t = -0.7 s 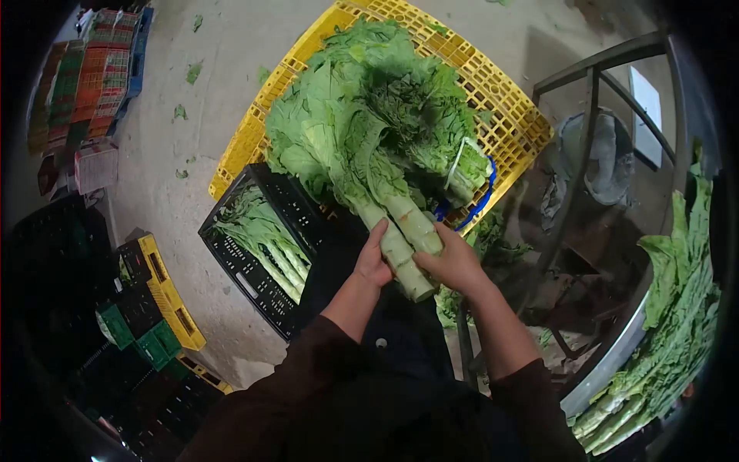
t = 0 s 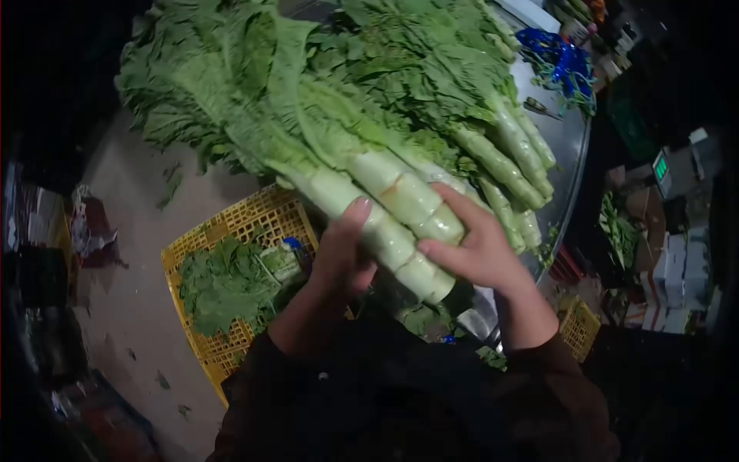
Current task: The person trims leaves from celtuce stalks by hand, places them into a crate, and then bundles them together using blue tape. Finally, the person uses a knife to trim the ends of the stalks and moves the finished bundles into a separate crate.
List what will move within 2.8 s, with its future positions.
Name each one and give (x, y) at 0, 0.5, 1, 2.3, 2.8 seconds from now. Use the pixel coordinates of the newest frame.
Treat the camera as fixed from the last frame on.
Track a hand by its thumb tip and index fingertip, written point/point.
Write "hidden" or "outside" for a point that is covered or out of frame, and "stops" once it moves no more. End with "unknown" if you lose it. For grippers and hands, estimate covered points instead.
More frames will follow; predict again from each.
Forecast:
bunch of leafy celtuce stalks: (323, 159) (464, 134) (476, 158) stops
left hand: (361, 204)/(383, 191) (483, 148)/(473, 151) (448, 181)/(434, 171) (320, 324)/(323, 319) (341, 358)/(341, 349)
right hand: (423, 248)/(431, 188) (496, 215)/(509, 172) (546, 224)/(564, 217) (556, 221)/(553, 228) (554, 217)/(550, 225)

